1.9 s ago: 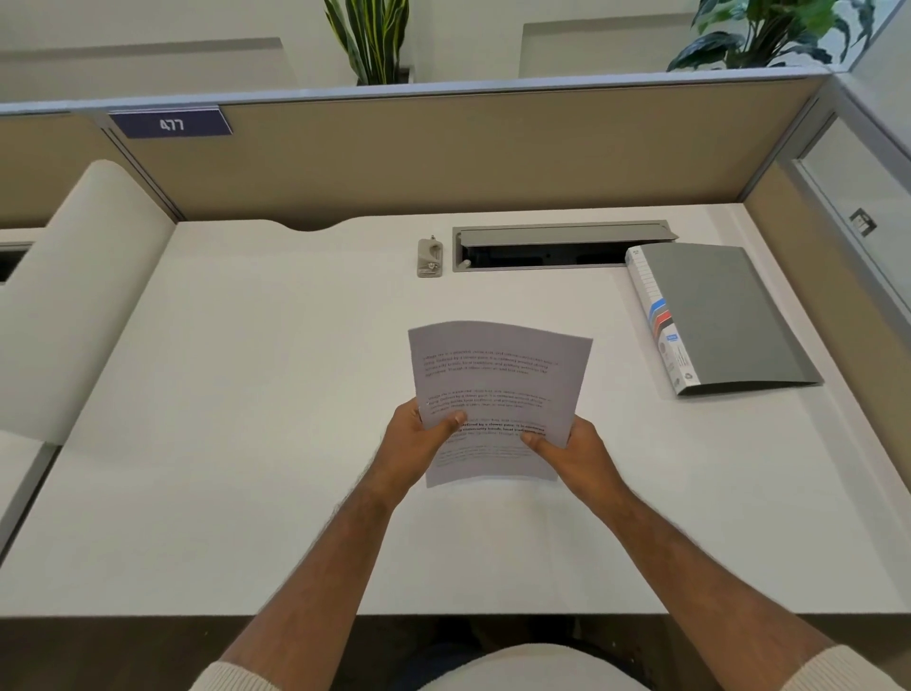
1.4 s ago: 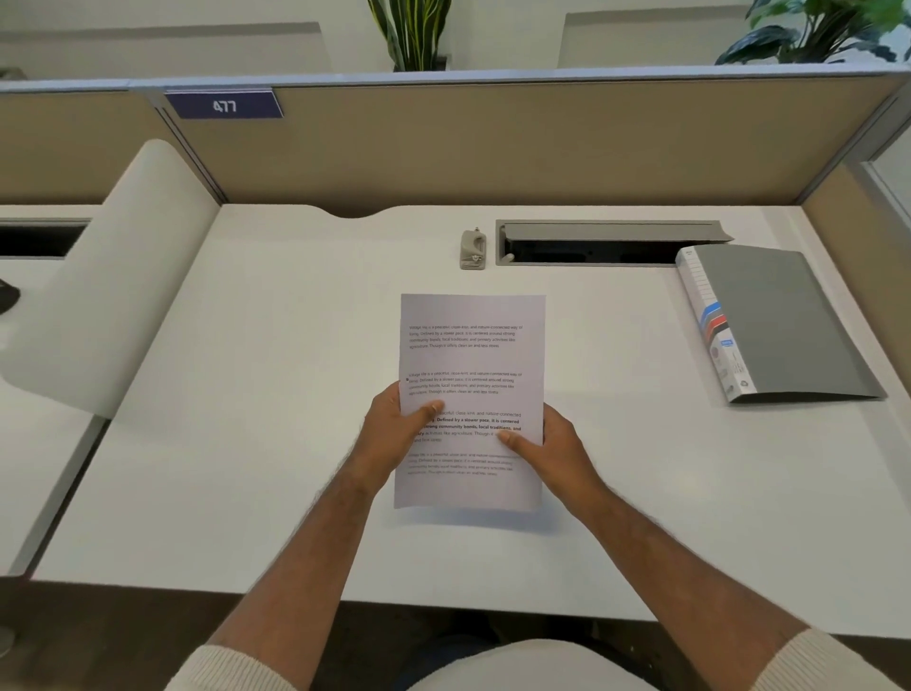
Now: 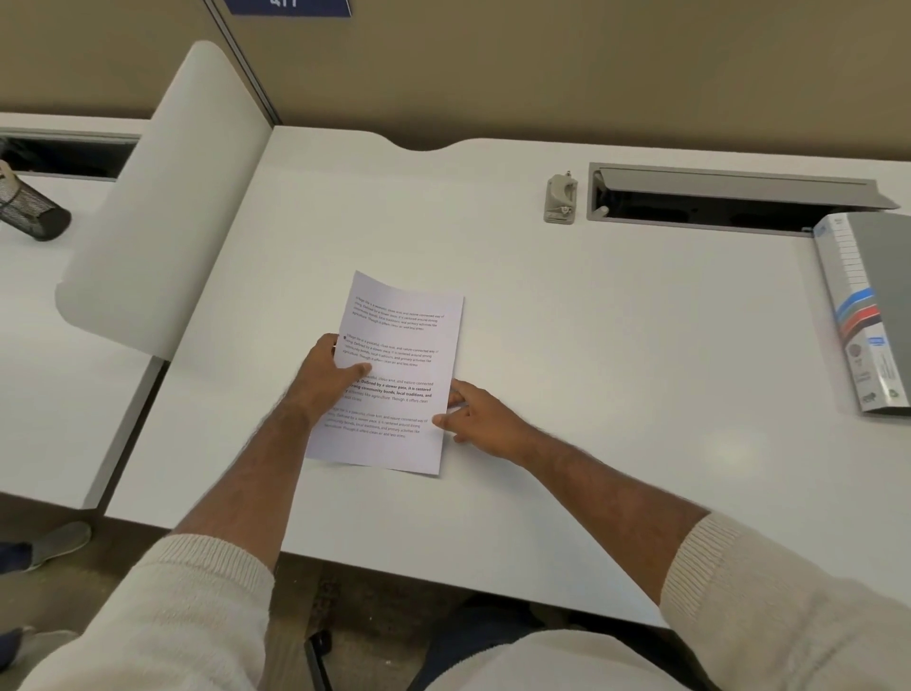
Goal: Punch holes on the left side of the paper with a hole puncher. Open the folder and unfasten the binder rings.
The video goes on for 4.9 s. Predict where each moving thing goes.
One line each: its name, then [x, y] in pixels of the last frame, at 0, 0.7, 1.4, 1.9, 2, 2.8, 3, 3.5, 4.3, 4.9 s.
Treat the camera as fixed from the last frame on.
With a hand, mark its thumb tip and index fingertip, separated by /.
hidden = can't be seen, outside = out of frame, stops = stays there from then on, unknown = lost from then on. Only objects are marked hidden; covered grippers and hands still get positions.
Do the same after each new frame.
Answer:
grey ring binder: [877, 311] [877, 311] [877, 311] [877, 311] [877, 311] [885, 319] [885, 320] [907, 323] [800, 354] [692, 377]
left hand: [367, 365]/[352, 347] [408, 372]/[379, 341] [588, 387]/[560, 340] [676, 406]/[661, 354] [693, 410]/[678, 358] [718, 426]/[701, 379] [719, 426]/[700, 380] [712, 425]/[687, 380] [706, 393]/[675, 368] [667, 322]/[649, 309]
right hand: [439, 418]/[433, 395] [487, 412]/[493, 382] [638, 416]/[659, 381] [753, 433]/[774, 406] [777, 439]/[797, 415] outside outside outside [807, 441]/[819, 448] [706, 474]/[724, 476]

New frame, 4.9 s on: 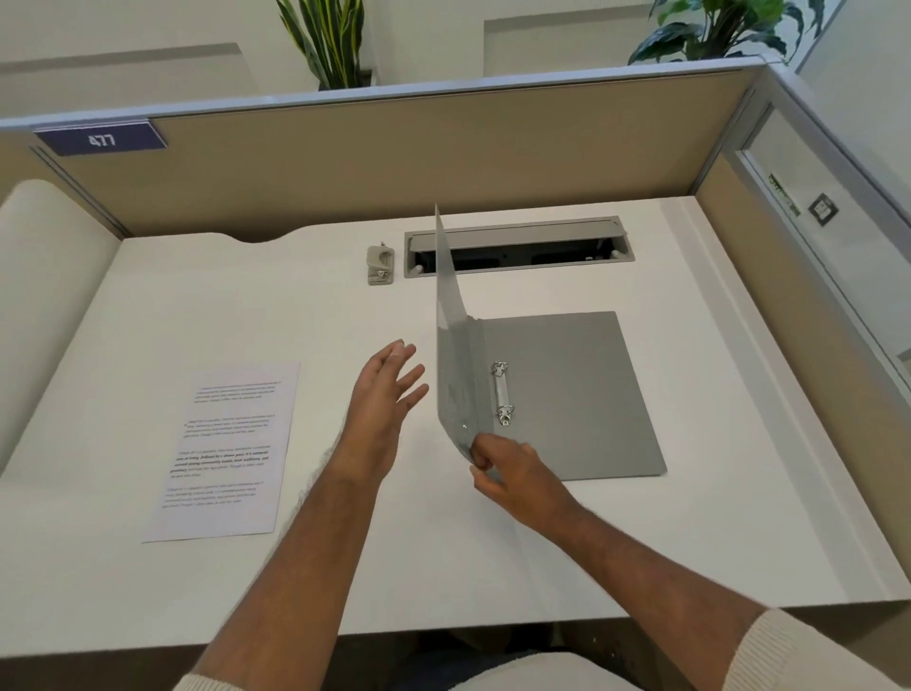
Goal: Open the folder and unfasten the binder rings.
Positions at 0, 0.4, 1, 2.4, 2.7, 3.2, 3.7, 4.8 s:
grey ring binder: [512, 393] [467, 400] [447, 404] [438, 416] stops
left hand: [396, 349]/[398, 342] [344, 334]/[358, 331] [282, 373]/[291, 356] [388, 433]/[379, 406] [434, 437]/[428, 417] [451, 442]/[449, 426] [457, 436]/[440, 435] [448, 447]/[440, 419]
right hand: [475, 470]/[482, 468] [440, 484]/[444, 482] [432, 487]/[438, 481] [459, 445]/[453, 423] [458, 443]/[455, 427] [458, 447]/[457, 433] [462, 448]/[462, 433] [474, 452]/[455, 427]

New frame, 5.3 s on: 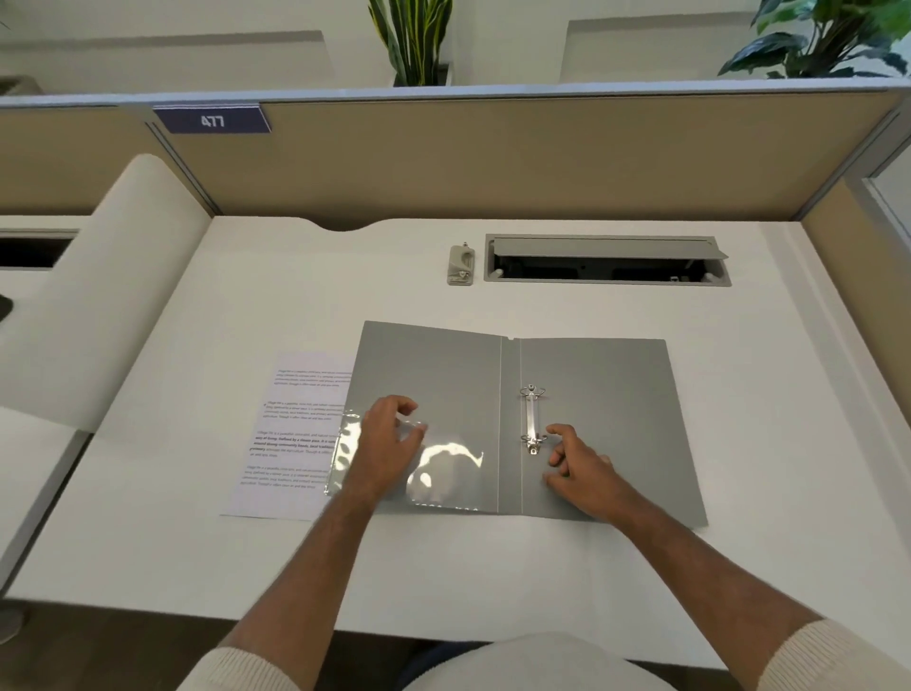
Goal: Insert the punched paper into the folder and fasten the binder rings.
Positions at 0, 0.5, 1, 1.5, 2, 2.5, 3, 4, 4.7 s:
stack of printed white paper sheets: [295, 430] [295, 430] [292, 437] [297, 433] [285, 370] [342, 274] [493, 337] [563, 411] [597, 420]
left hand: [424, 428]/[416, 412] [294, 440]/[263, 438] [297, 462]/[239, 467] [298, 463]/[266, 462] [277, 405]/[258, 397] [352, 336]/[330, 325] [505, 380]/[496, 357] [547, 433]/[533, 418] [521, 431]/[519, 423]
right hand: [547, 476]/[545, 434] [541, 473]/[542, 434] [540, 474]/[541, 437] [540, 475]/[540, 438] [540, 474]/[540, 436] [557, 462]/[555, 427] [555, 393]/[546, 408] [594, 389]/[594, 374] [618, 396]/[630, 376]

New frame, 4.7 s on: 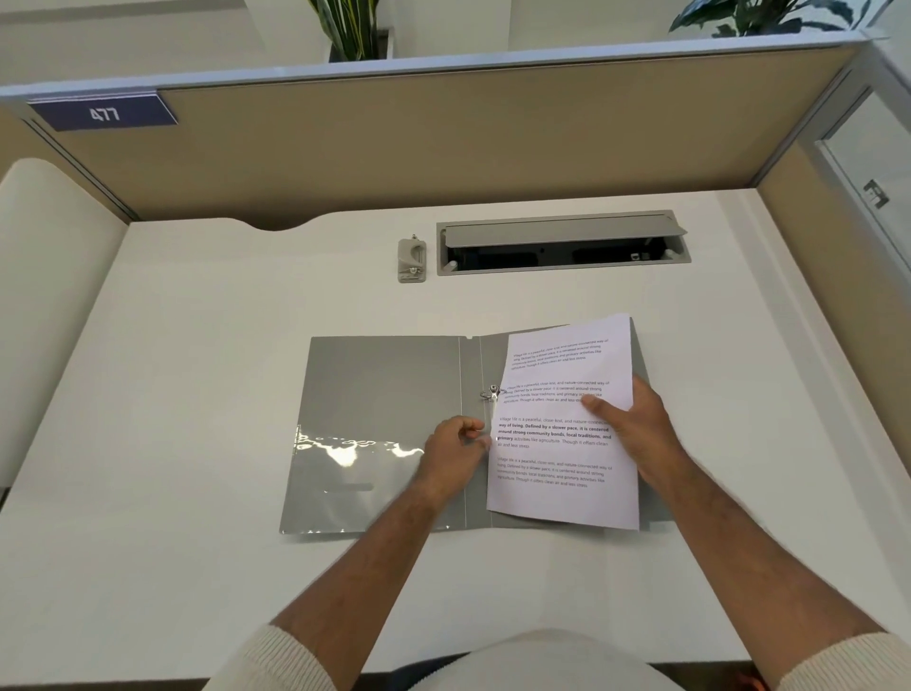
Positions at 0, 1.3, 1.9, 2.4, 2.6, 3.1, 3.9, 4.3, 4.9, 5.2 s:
left hand: [487, 439]/[484, 430] [501, 438]/[499, 435] [497, 390]/[497, 386] [490, 420]/[480, 391] [490, 442]/[478, 391] [493, 445]/[482, 389] [492, 444]/[481, 388] [494, 444]/[488, 388] [489, 451]/[473, 406] [501, 490]/[488, 436]
right hand: [584, 396]/[595, 374] [588, 385]/[598, 356] [587, 384]/[601, 356] [593, 406]/[618, 376] [589, 412]/[613, 378] [511, 449]/[510, 396] [513, 447]/[512, 389] [511, 447]/[507, 390] [517, 457]/[522, 415] [550, 485]/[560, 442]

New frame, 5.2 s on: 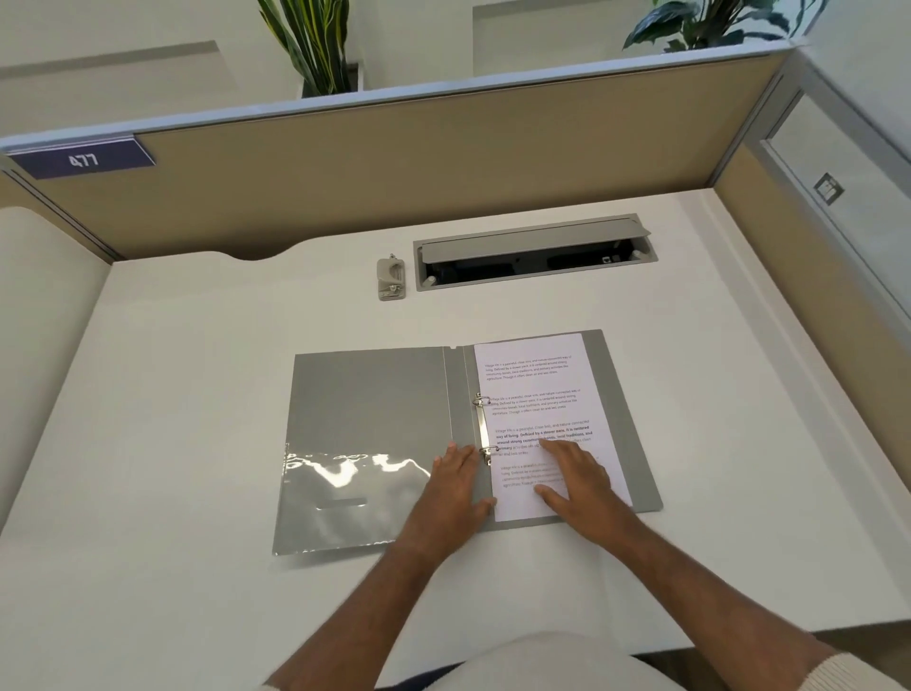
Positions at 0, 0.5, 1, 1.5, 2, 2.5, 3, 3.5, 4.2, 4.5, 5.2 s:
stack of printed white paper sheets: [547, 422] [541, 424] [538, 423] [537, 415] [535, 415] [513, 411] [511, 414] [513, 411] [512, 422] stops
left hand: [491, 493]/[476, 442] [516, 518]/[490, 463] [522, 522]/[498, 466] [524, 516]/[502, 464] [528, 450]/[521, 446] [520, 428]/[526, 430] [514, 432]/[516, 436] [523, 427]/[517, 435] [443, 399]/[424, 415] [396, 412]/[374, 430] [447, 427]/[442, 431]
right hand: [539, 485]/[546, 442] [582, 506]/[613, 467] [571, 481]/[604, 456] [573, 431]/[580, 429] [562, 448]/[574, 440] [517, 474]/[531, 433] [507, 466]/[531, 408] [507, 457]/[536, 398] [522, 451]/[547, 399] stops

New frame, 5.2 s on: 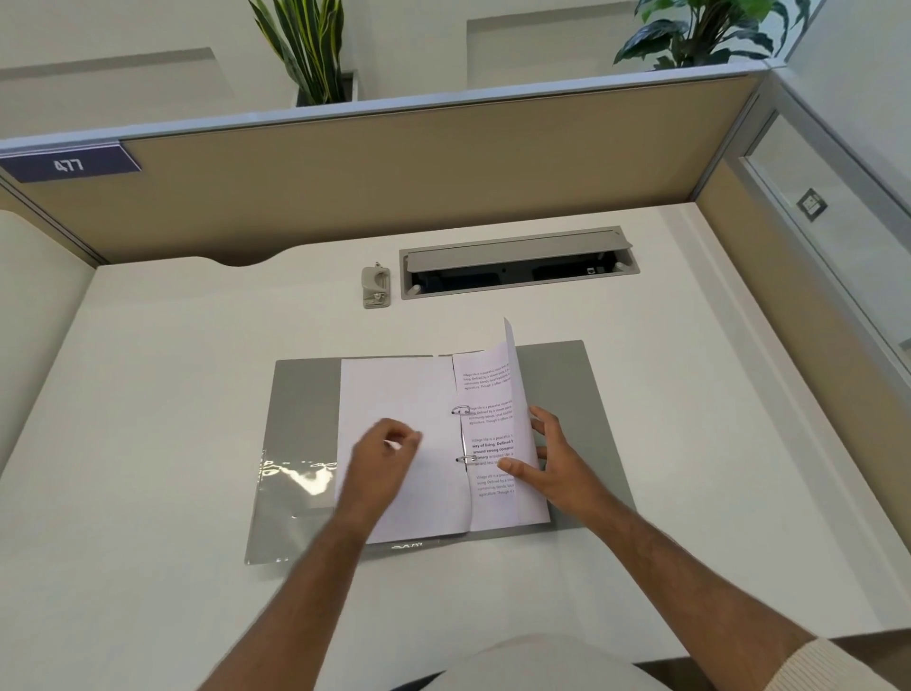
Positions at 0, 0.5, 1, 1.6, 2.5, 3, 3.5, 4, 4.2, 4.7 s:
stack of printed white paper sheets: [492, 437] [507, 415] [506, 419] [506, 430] [496, 436] [498, 436] [501, 434] [509, 417] stops
left hand: [424, 436]/[420, 440] [516, 421]/[518, 430] [521, 432]/[516, 440] [483, 404]/[471, 417] [368, 417]/[362, 429] [350, 444]/[335, 449] [476, 416]/[476, 431] [515, 431]/[515, 436] [514, 433]/[511, 439] [514, 424]/[495, 434]
right hand: [499, 463]/[525, 409] [501, 460]/[528, 407] [499, 457]/[525, 409] [511, 446]/[532, 406] [511, 449]/[533, 409] [512, 449]/[535, 409] [510, 452]/[535, 408] [503, 462]/[534, 410] [502, 461]/[532, 411] [508, 452]/[531, 411]

